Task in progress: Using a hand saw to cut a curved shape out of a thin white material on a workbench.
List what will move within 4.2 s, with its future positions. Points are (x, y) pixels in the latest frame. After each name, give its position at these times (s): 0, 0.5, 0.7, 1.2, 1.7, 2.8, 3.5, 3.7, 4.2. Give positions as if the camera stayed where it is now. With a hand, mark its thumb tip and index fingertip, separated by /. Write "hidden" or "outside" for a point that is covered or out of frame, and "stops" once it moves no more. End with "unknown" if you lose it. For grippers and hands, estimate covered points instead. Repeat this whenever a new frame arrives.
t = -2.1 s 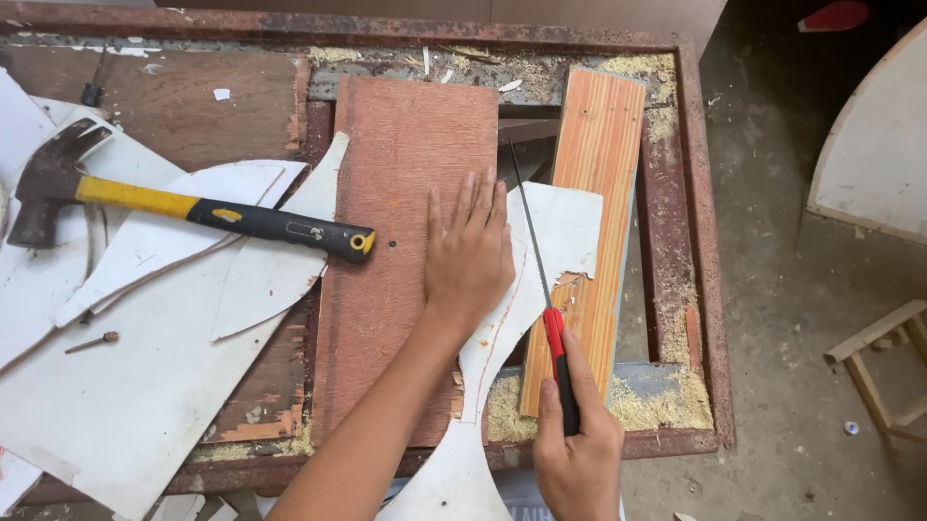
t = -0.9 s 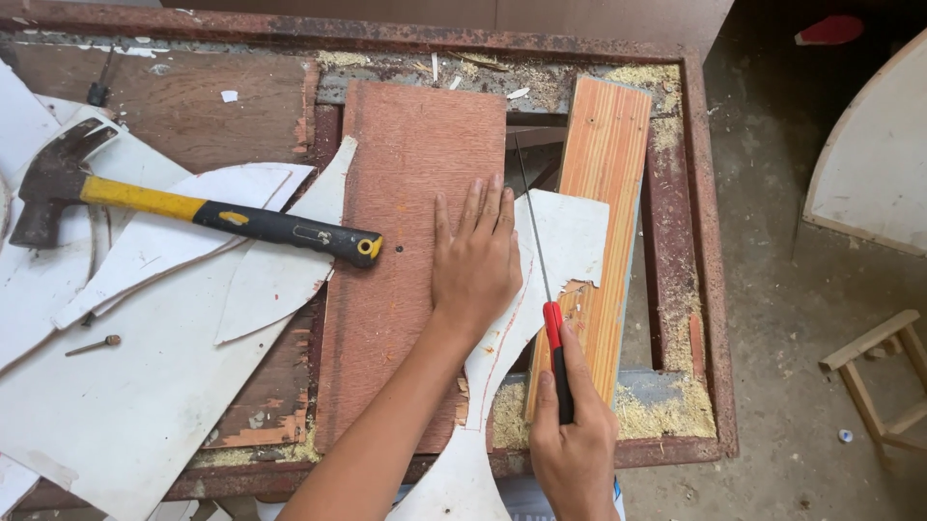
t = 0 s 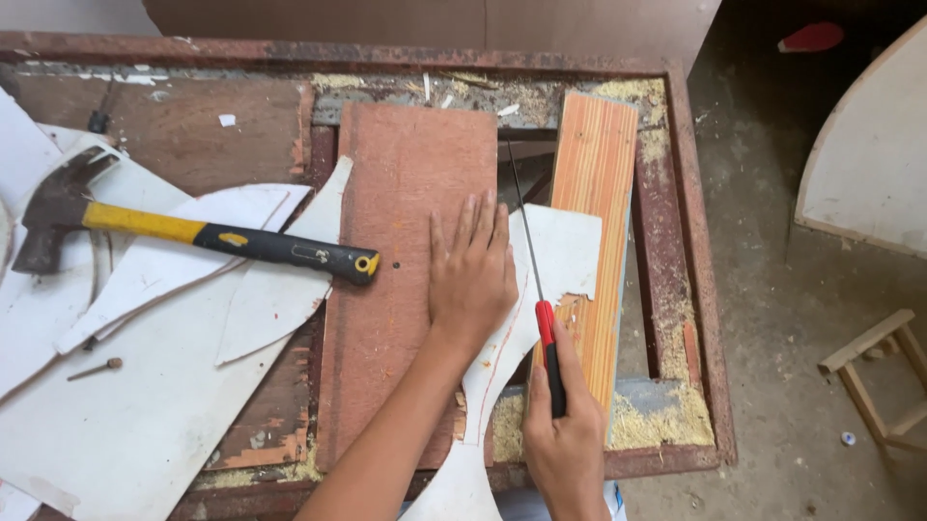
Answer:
hand saw with red and black handle: (543, 305) (580, 333) (557, 364) (554, 370) (555, 368) (555, 334) (540, 298) (546, 302) (541, 263)
right hand: (538, 373)/(555, 320) (572, 418)/(598, 366) (555, 433)/(577, 391) (550, 438)/(574, 393) (554, 438)/(575, 390) (552, 411)/(569, 345) (541, 372)/(557, 318) (548, 361)/(558, 308) (546, 318)/(551, 273)

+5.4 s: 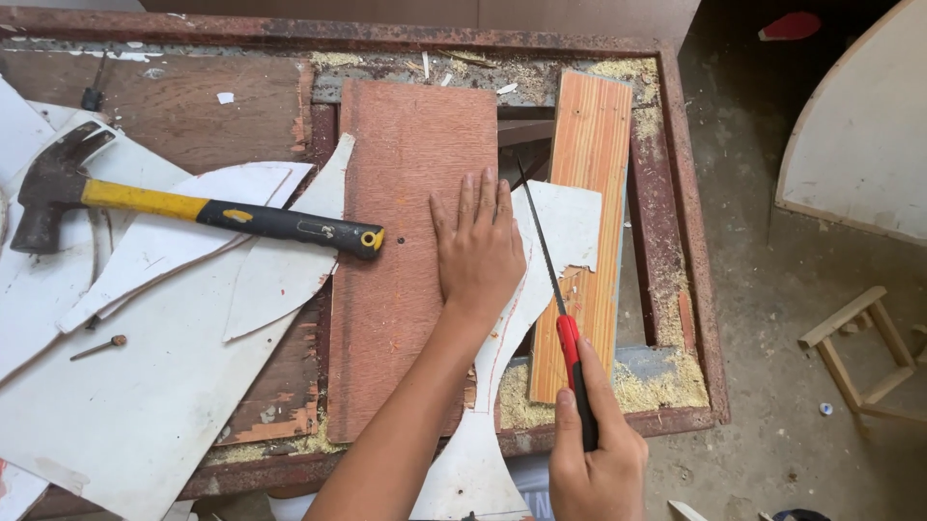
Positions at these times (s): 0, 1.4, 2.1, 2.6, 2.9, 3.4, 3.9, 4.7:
hand saw with red and black handle: (565, 318) (549, 286) (547, 257) (545, 250) (561, 322) (551, 272) (546, 249) (548, 223)
right hand: (566, 397)/(582, 341) (547, 349)/(558, 289) (545, 320)/(550, 262) (545, 306)/(550, 253) (560, 397)/(573, 335) (548, 332)/(558, 276) (546, 305)/(552, 250) (549, 277)/(563, 232)

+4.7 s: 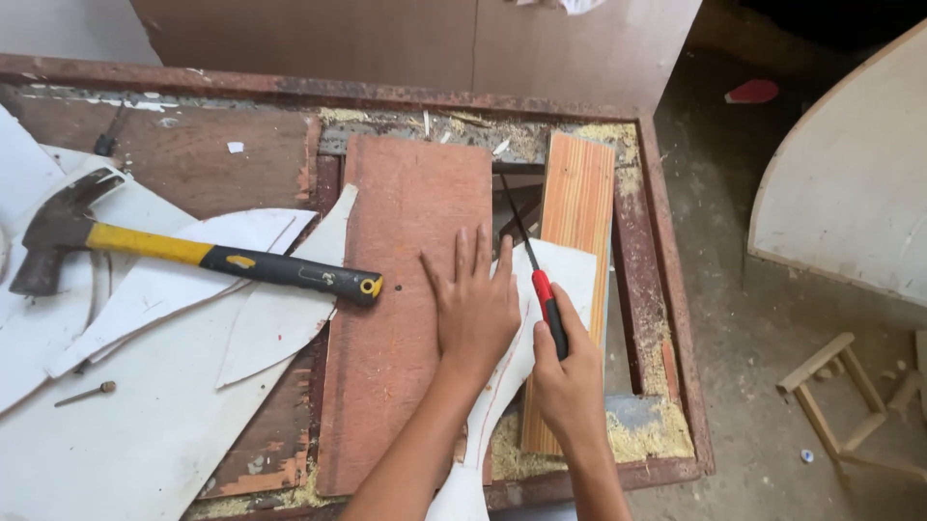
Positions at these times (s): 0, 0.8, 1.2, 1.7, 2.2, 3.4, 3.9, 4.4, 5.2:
hand saw with red and black handle: (539, 274) (575, 365) (571, 355) (539, 282) (552, 323) hidden hidden (593, 398) (575, 366)
right hand: (539, 325)/(552, 282) (591, 440)/(607, 390) (583, 426)/(594, 376) (545, 338)/(549, 291) (562, 393)/(569, 340) unknown

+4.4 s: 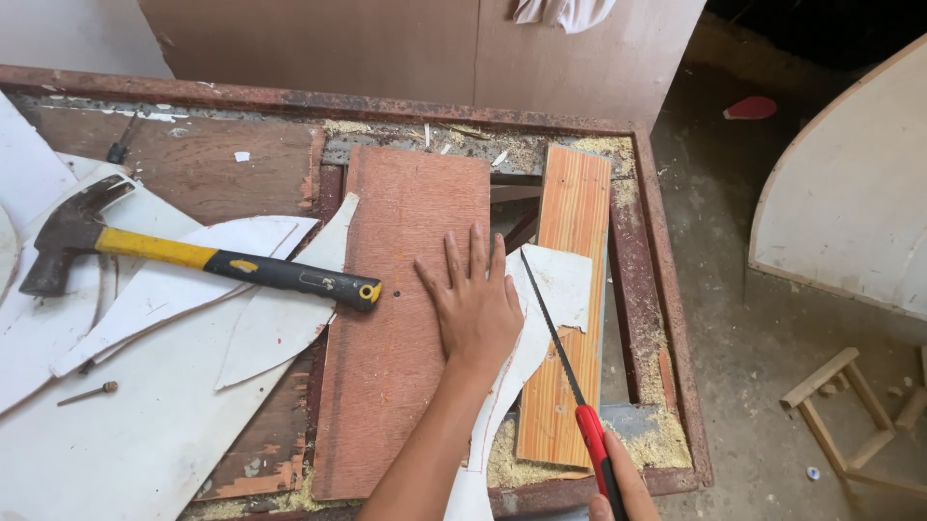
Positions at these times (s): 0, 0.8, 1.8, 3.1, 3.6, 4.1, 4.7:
hand saw with red and black handle: (584, 408) (564, 376) (551, 360) (592, 390) (603, 398) (592, 411) (557, 337)
left hand: (513, 278)/(498, 232) (510, 279)/(495, 234) (514, 277)/(497, 231) (512, 280)/(500, 240) (513, 276)/(497, 268) (513, 271)/(497, 258) (509, 273)/(495, 260)
right hand: (594, 493)/(607, 437) (577, 448)/(586, 394) (554, 435)/(568, 380) (610, 467)/(616, 413) (619, 493)/(629, 434) (592, 474)/(607, 406) (567, 410)/(571, 352)

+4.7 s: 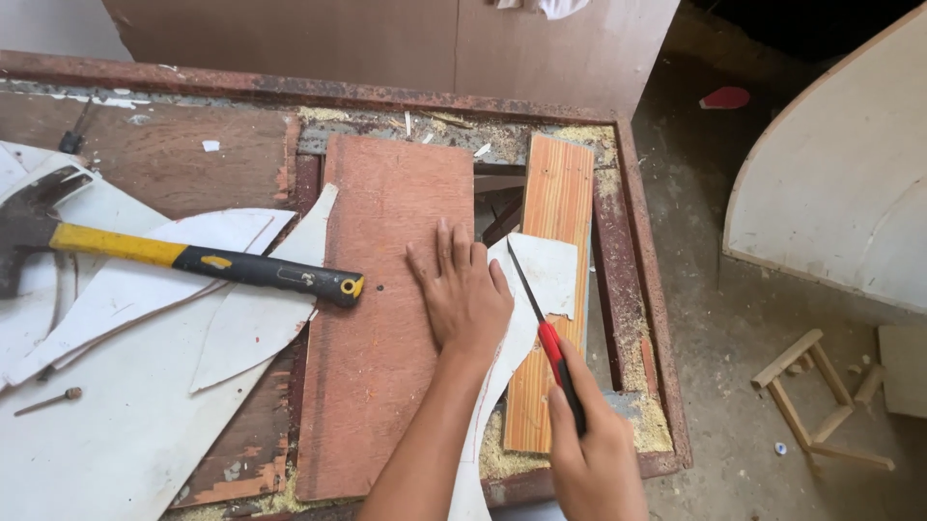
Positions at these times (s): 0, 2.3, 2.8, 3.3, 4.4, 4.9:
left hand: (495, 262)/(481, 249) (486, 288)/(502, 272) (487, 288)/(500, 276) (481, 287)/(503, 273) stops

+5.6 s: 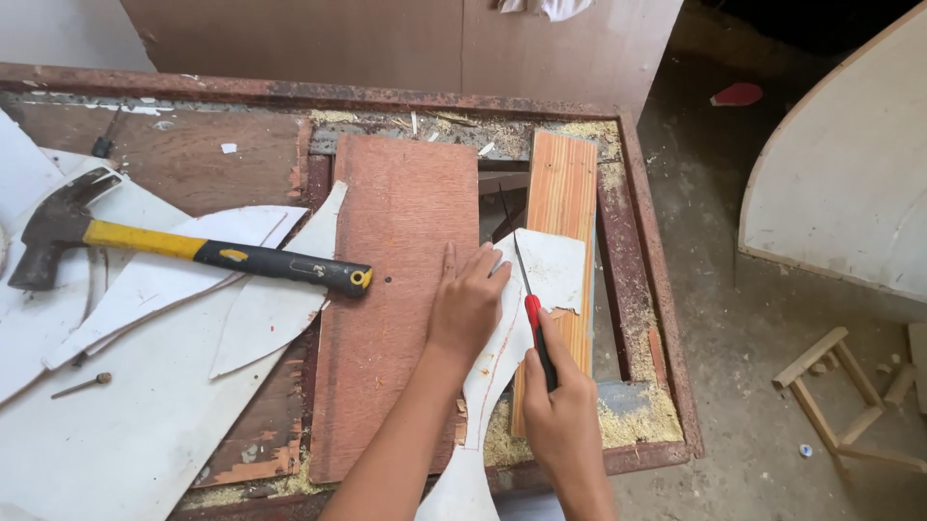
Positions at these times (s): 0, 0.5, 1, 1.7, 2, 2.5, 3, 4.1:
hand saw with red and black handle: (532, 300) (532, 303) (533, 279) (556, 290) (556, 305) (546, 324) (539, 318) (578, 377)
curved white board with red traced lines: (494, 366) (499, 369) (491, 349) (489, 349) (486, 348) (483, 365) (491, 357) (497, 365)
left hand: (489, 282)/(509, 267) (486, 285)/(508, 265) (479, 270)/(502, 254) (492, 263)/(504, 254) (489, 269)/(504, 259) (482, 276)/(495, 281) (478, 279)/(496, 280) (491, 279)/(503, 279)
right hand: (534, 360)/(539, 310) (532, 364)/(542, 315) (537, 341)/(545, 292) (578, 358)/(582, 307) (568, 375)/(569, 322) (556, 399)/(557, 339) (544, 397)/(549, 336) (589, 444)/(585, 384)

